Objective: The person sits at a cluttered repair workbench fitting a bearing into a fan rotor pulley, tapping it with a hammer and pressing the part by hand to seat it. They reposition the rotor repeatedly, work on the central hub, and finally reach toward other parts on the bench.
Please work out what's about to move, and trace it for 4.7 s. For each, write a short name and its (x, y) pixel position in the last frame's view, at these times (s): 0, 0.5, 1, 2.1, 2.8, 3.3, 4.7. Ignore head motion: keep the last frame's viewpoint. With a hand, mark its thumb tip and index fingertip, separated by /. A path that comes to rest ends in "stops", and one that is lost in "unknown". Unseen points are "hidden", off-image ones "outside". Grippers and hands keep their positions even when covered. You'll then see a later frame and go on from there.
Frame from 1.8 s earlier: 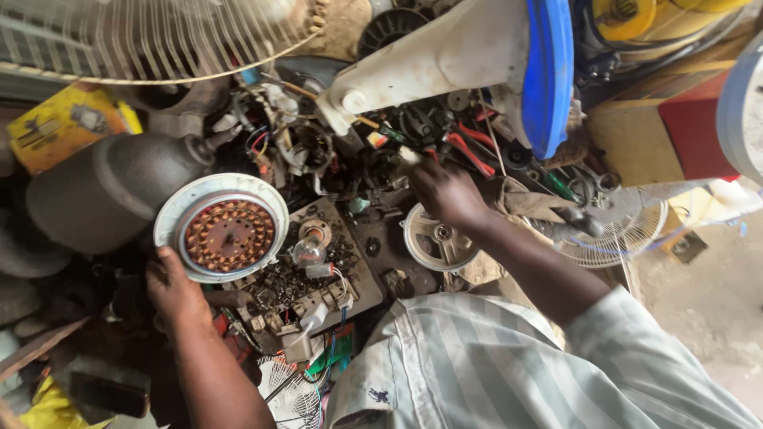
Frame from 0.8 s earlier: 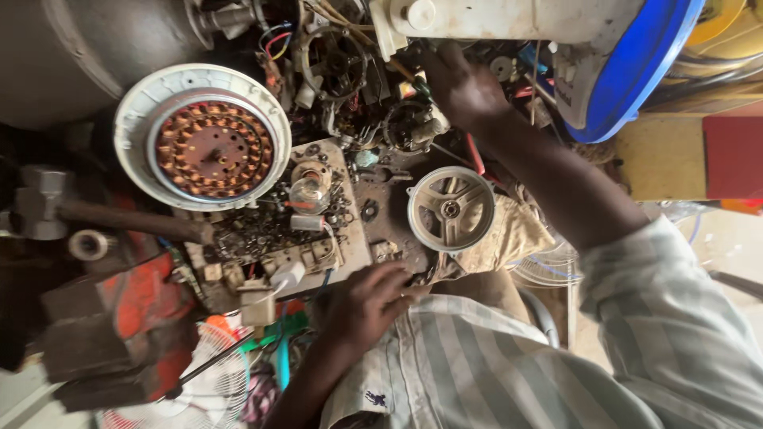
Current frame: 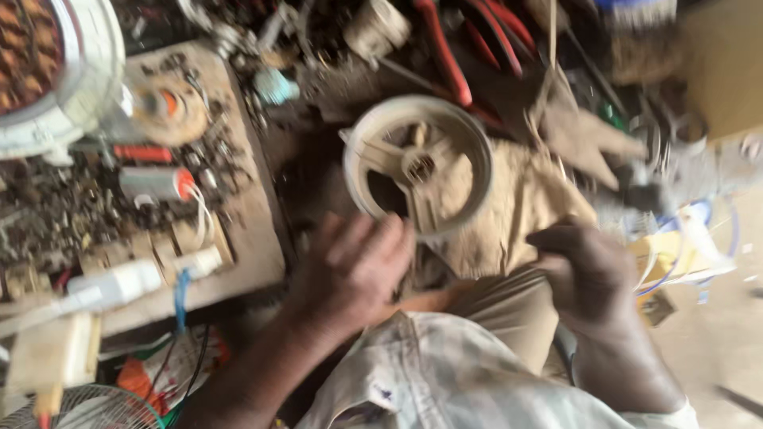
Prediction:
round spoked metal motor cover: (417, 167) (419, 237) (461, 230) (427, 245) (420, 237) (418, 238) (430, 231)
metal shaft: hidden hidden hidden (577, 229) (462, 202) (467, 201) (413, 201)
left hand: (397, 249)/(400, 232) (386, 294)/(396, 272) (425, 284)/(430, 259) (411, 303)/(380, 224) (408, 282)/(378, 218) (405, 277)/(377, 224) (423, 210)/(418, 190)
right hand: (533, 256)/(533, 237) (440, 279)/(415, 244) (426, 322)/(419, 307) (546, 250)/(540, 231) (449, 220)/(456, 206) (449, 221)/(455, 206) (563, 154)/(602, 106)

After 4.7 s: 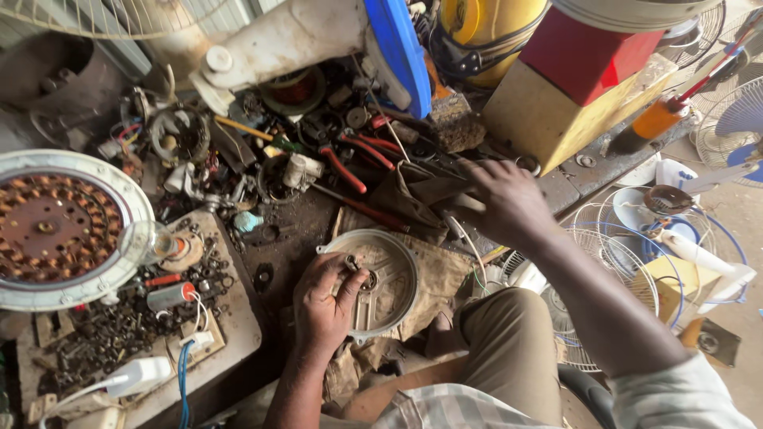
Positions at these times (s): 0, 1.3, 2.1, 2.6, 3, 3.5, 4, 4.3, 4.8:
metal shaft: (354, 267) (359, 263) (367, 257) (370, 271) (372, 274) (374, 265) (372, 268) (375, 260) (372, 261)
ball-peen hammer: hidden (399, 209) (414, 119) (435, 250) (435, 259) (434, 248) (424, 255) (439, 239) (445, 188)
left hand: (364, 272)/(355, 258) (368, 269)/(358, 256) (375, 265)/(361, 251) (384, 272)/(367, 253) (383, 273)/(368, 255) (383, 273)/(369, 254) (383, 273)/(369, 255) (382, 271)/(370, 253) (378, 269)/(366, 250)
right hand: (457, 206)/(462, 169) (403, 192)/(406, 178) (446, 114)/(438, 115) (496, 286)/(479, 227) (494, 293)/(470, 236) (489, 286)/(468, 225) (480, 300)/(458, 246) (487, 270)/(470, 212) (490, 228)/(485, 176)

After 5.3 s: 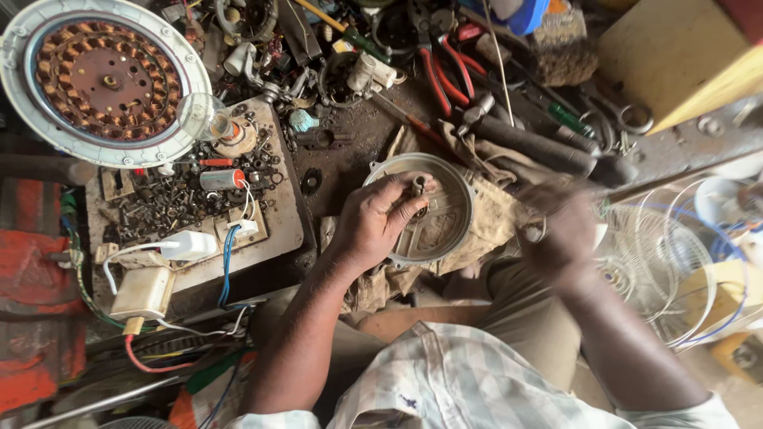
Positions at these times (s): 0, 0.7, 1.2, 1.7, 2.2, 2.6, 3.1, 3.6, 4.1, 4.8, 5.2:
left hand: (424, 200)/(423, 172) (421, 205)/(425, 182) (432, 205)/(425, 179) (442, 202)/(410, 181) (426, 208)/(426, 165) (445, 201)/(409, 182) (438, 220)/(416, 159) (444, 216)/(421, 159) (441, 205)/(418, 172) (425, 216)/(428, 173) (425, 201)/(415, 189)
right hand: (509, 212)/(520, 177) (435, 265)/(449, 222) (434, 263)/(448, 223) (434, 263)/(447, 223) (434, 263)/(446, 224) (434, 264)/(446, 223) (434, 263)/(446, 224) (434, 263)/(446, 224) (435, 263)/(445, 224) (432, 264)/(447, 225) (431, 267)/(451, 221)

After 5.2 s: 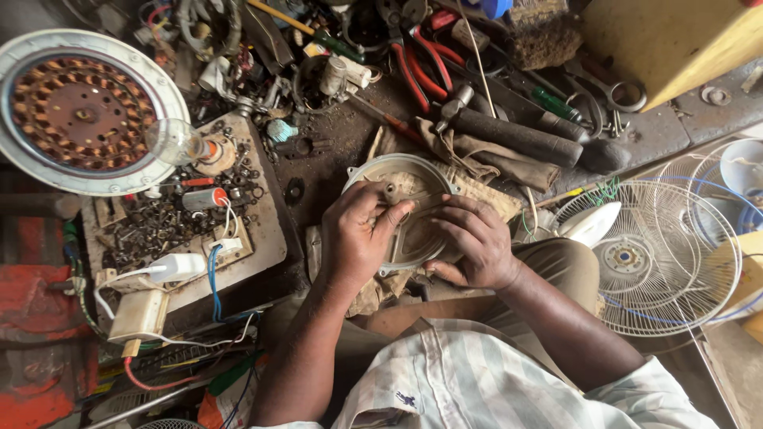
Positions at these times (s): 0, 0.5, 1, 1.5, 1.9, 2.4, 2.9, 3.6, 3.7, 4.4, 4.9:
round spoked metal motor cover: (398, 212) (434, 199) (351, 155) (389, 125) (402, 125) (412, 136) (443, 170) (450, 165) (425, 148) (413, 162) (409, 165)
metal shaft: (390, 194) (367, 143) (254, 92) (316, 57) (345, 67) (356, 82) (396, 121) (393, 107) (388, 110) (385, 128) (383, 130)
left hand: (406, 203)/(394, 192) (386, 156)/(382, 145) (281, 97)/(280, 82) (338, 64)/(335, 58) (362, 74)/(364, 68) (373, 87)/(374, 77) (413, 131)/(411, 123) (419, 128)/(420, 125) (405, 116)/(401, 106) (401, 142)/(396, 122) (398, 145)/(393, 127)
right hand: (422, 266)/(438, 219) (445, 249)/(474, 256) (420, 194)/(405, 136) (409, 216)/(456, 117) (414, 214)/(469, 104) (417, 223)/(483, 107) (472, 160)/(431, 131) (485, 138)/(452, 138) (483, 132)/(454, 135) (525, 128)/(467, 120) (523, 126)/(471, 123)

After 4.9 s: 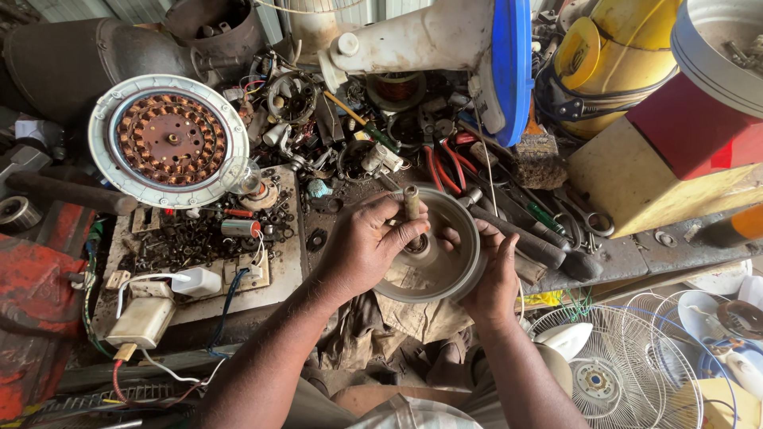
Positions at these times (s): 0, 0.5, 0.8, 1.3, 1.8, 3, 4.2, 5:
round spoked metal motor cover: (422, 245) (421, 247) (421, 250) (423, 265) (423, 274) (414, 280) (429, 226) (409, 227)
metal shaft: (412, 212) (414, 214) (414, 219) (422, 240) (417, 253) (413, 268) (402, 265) (405, 253)
left hand: (423, 226)/(421, 211) (425, 227)/(423, 212) (425, 230)/(423, 216) (431, 250)/(428, 238) (423, 259)/(422, 250) (422, 279)/(412, 259) (404, 288)/(391, 273) (407, 263)/(420, 269)
right hand: (518, 236)/(475, 224) (516, 238)/(474, 225) (517, 238)/(474, 225) (526, 254)/(474, 220) (492, 261)/(460, 231) (606, 318)/(629, 313) (459, 261)/(476, 239) (439, 244)/(448, 208)

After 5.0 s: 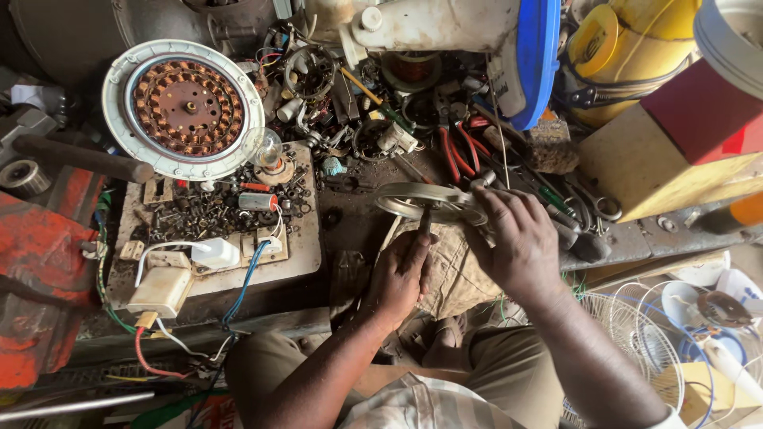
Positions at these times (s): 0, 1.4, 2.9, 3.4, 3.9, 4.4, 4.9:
round spoked metal motor cover: (432, 204) (419, 187) (434, 190) (422, 193) (422, 193) (423, 193) (412, 197)
left hand: (426, 240)/(437, 247) (412, 218)/(429, 222) (418, 220)/(436, 224) (414, 221)/(430, 226) (413, 220)/(431, 226) (414, 220)/(432, 225) (407, 224)/(425, 230)
right hand: (464, 220)/(477, 184) (508, 223)/(510, 188) (519, 217)/(505, 193) (515, 219)/(506, 193) (514, 219)/(503, 195) (513, 218)/(501, 194) (505, 219)/(496, 197)

